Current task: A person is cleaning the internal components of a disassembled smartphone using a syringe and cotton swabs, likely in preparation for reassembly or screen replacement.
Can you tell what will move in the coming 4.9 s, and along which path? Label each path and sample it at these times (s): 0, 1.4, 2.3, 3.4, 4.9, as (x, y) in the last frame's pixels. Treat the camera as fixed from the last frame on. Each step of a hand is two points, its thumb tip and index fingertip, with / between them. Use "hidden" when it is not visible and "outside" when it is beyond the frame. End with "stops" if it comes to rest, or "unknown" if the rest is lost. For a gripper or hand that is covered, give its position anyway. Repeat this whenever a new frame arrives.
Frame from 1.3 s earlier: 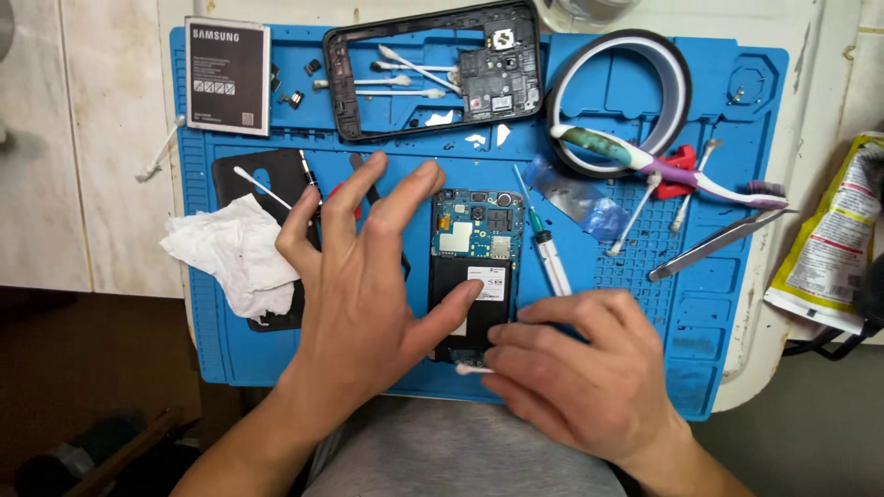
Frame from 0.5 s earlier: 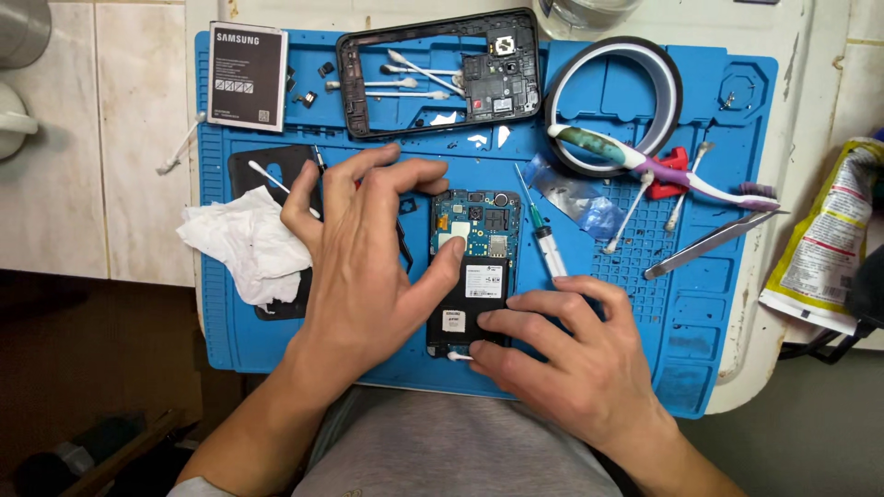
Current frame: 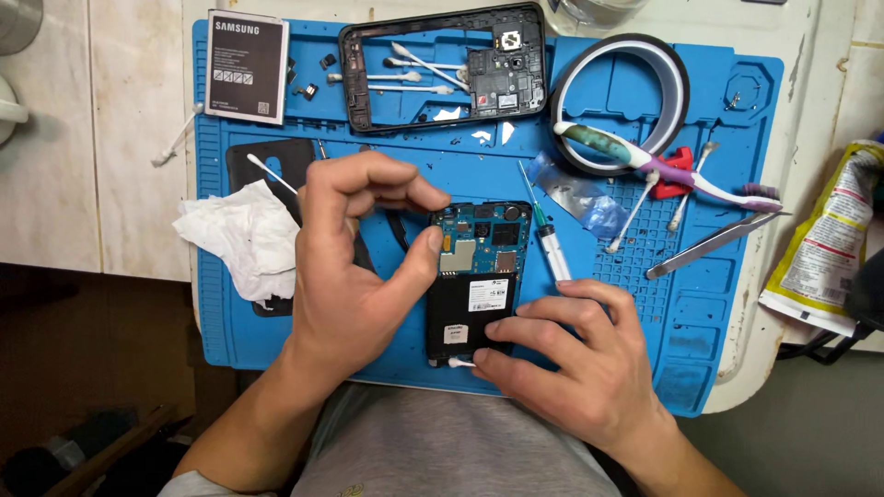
disassembled smartphone with exposed blue circuit board: (477, 282) (485, 298) (472, 285) (510, 320) (446, 297)
white cotton swab: (471, 363) (538, 370) (611, 311) (599, 344) (592, 338)
left hand: (433, 232)/(405, 176) (459, 268)/(423, 179) (434, 247)/(407, 165) (449, 293)/(439, 219) (351, 244)/(502, 220)
right hand: (478, 358)/(480, 357) (529, 375)/(546, 359) (630, 336)/(634, 322) (579, 354)/(573, 362) (523, 396)/(562, 364)

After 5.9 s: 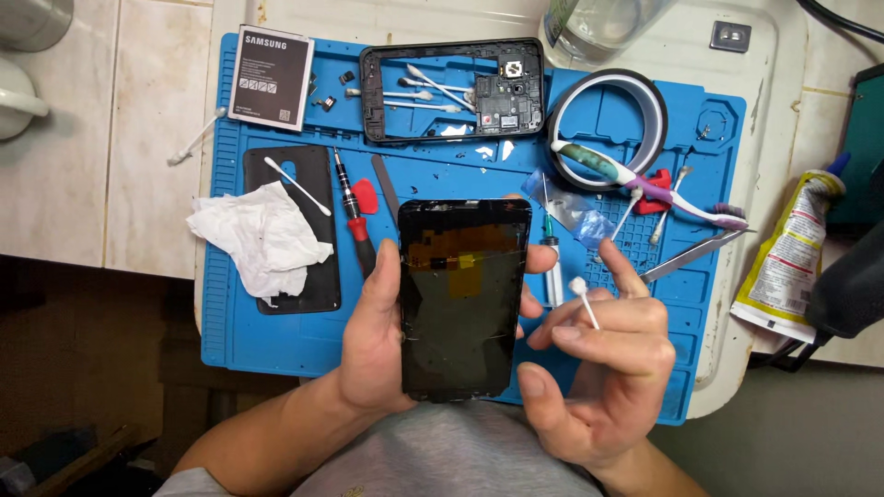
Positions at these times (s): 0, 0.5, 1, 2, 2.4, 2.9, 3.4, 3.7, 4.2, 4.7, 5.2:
disassembled smartphone with exposed blue circuit board: (461, 300) (463, 302) (497, 316) (514, 341) (520, 344) (514, 338) (518, 352) (518, 344) (522, 344) stops
white cotton swab: (590, 312) (580, 307) (593, 297) (583, 285) (618, 248) (664, 293) (585, 317) (578, 313) (595, 318) (585, 324) (585, 323)
left hand: (386, 242)/(523, 243) (391, 260)/(519, 241) (550, 409)/(466, 221) (514, 327)/(511, 224) (518, 306)/(505, 300) (509, 301)/(506, 282) (523, 327)/(519, 291) (523, 325)/(519, 285) (528, 330)/(529, 298) stops
right hand: (534, 362)/(567, 336) (525, 360)/(561, 333) (671, 436)/(590, 333) (606, 305)/(596, 331) (614, 312)/(587, 270) (676, 327)/(659, 300) (600, 340)/(576, 307) (590, 325)/(579, 288) (566, 316)/(597, 305) (553, 305)/(562, 297) (550, 297)/(561, 296)

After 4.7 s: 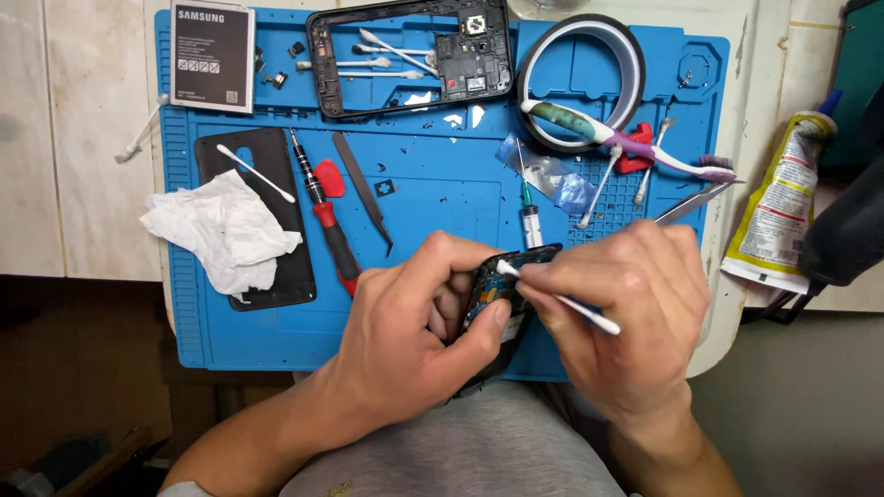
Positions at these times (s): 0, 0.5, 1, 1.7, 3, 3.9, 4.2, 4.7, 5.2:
disassembled smartphone with exposed blue circuit board: (497, 320) (497, 316) (498, 312) (496, 308) (491, 309) (493, 312) (480, 296) (466, 317) (469, 316)
white cotton swab: (558, 297) (557, 296) (563, 298) (561, 295) (560, 307) (578, 299) (618, 308) (624, 303) (612, 307)
left hand: (501, 308)/(497, 273) (500, 303)/(499, 268) (500, 303)/(502, 268) (499, 305)/(501, 266) (493, 306)/(501, 265) (497, 311)/(504, 274) (483, 296)/(486, 256) (454, 277)/(451, 234) (454, 277)/(454, 231)
right hand: (523, 280)/(533, 271) (520, 272)/(532, 270) (521, 270)/(536, 275) (522, 269)/(536, 273) (523, 276)/(539, 280) (535, 289)/(545, 294) (584, 307)/(582, 297) (606, 304)/(582, 301) (581, 305)/(578, 301)

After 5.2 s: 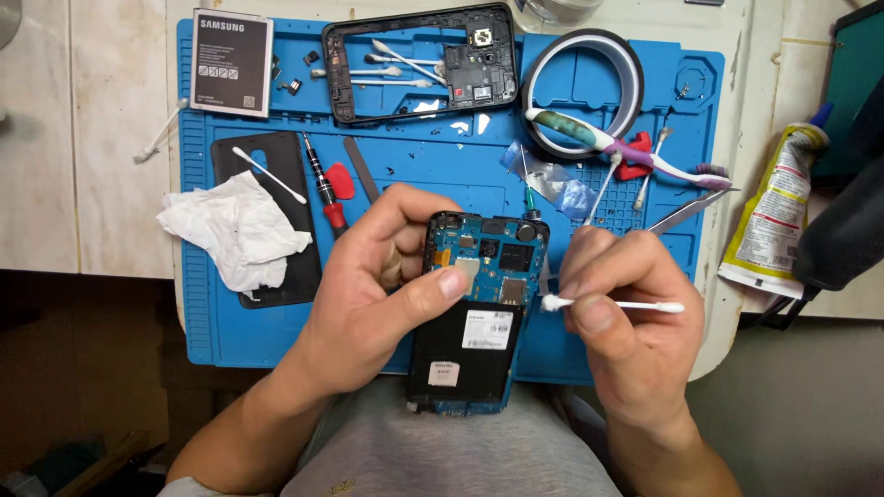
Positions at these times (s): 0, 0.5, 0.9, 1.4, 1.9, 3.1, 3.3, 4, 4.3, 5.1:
disassembled smartphone with exposed blue circuit board: (475, 313) (446, 257) (440, 248) (453, 245) stops
white cotton swab: (613, 304) (624, 303) (638, 300) (626, 298) (623, 295) (591, 288) (544, 302) (396, 309) (322, 290) (341, 275)
left hand: (462, 273)/(462, 231) (440, 236)/(429, 167) (433, 214)/(422, 154) (445, 206)/(441, 144) (440, 221)/(434, 155) (460, 324)/(452, 222) (464, 290)/(446, 215) (355, 316)/(359, 309) (285, 266)/(288, 270) (336, 340)/(338, 269)
right hand: (584, 301)/(581, 299) (593, 299)/(588, 297) (607, 295)/(599, 294) (596, 294)/(592, 290) (591, 292)/(588, 289) (560, 286)/(571, 281) (507, 298)/(530, 287) (388, 310)/(405, 298) (355, 302)/(374, 294) (349, 316)/(374, 313)

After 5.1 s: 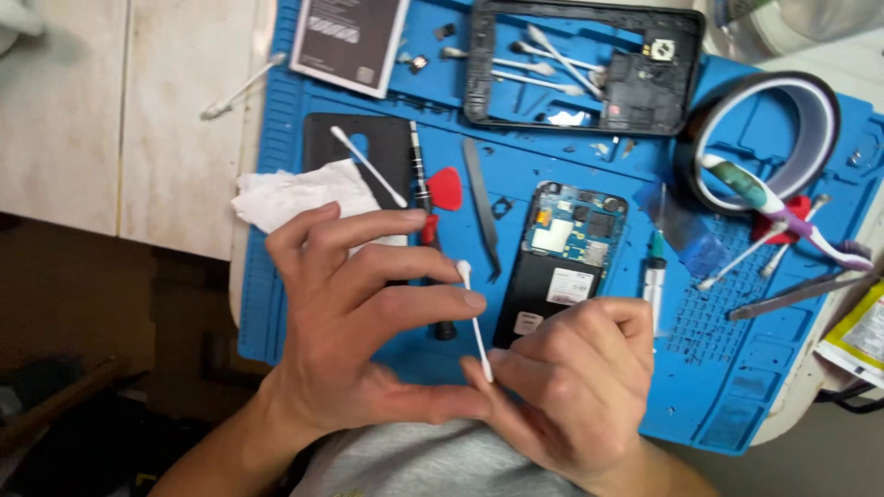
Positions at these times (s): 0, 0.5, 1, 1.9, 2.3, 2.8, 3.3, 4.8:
white cotton swab: (477, 322) (505, 325) (503, 331) (379, 223) (379, 229) (376, 209) stops
left hand: (486, 414)/(473, 313) (535, 406)/(511, 291) (531, 405)/(515, 287) (432, 273)/(349, 163) (432, 274)/(348, 161) (437, 356)/(387, 268) (597, 483)/(606, 408) (529, 381)/(527, 382)
right hand: (466, 360)/(497, 363) (496, 369)/(525, 366) (519, 369)/(516, 367) (505, 356)/(528, 358) (508, 352)/(531, 364) (537, 436)/(570, 421) (606, 469)/(626, 445) (634, 349)/(662, 335)

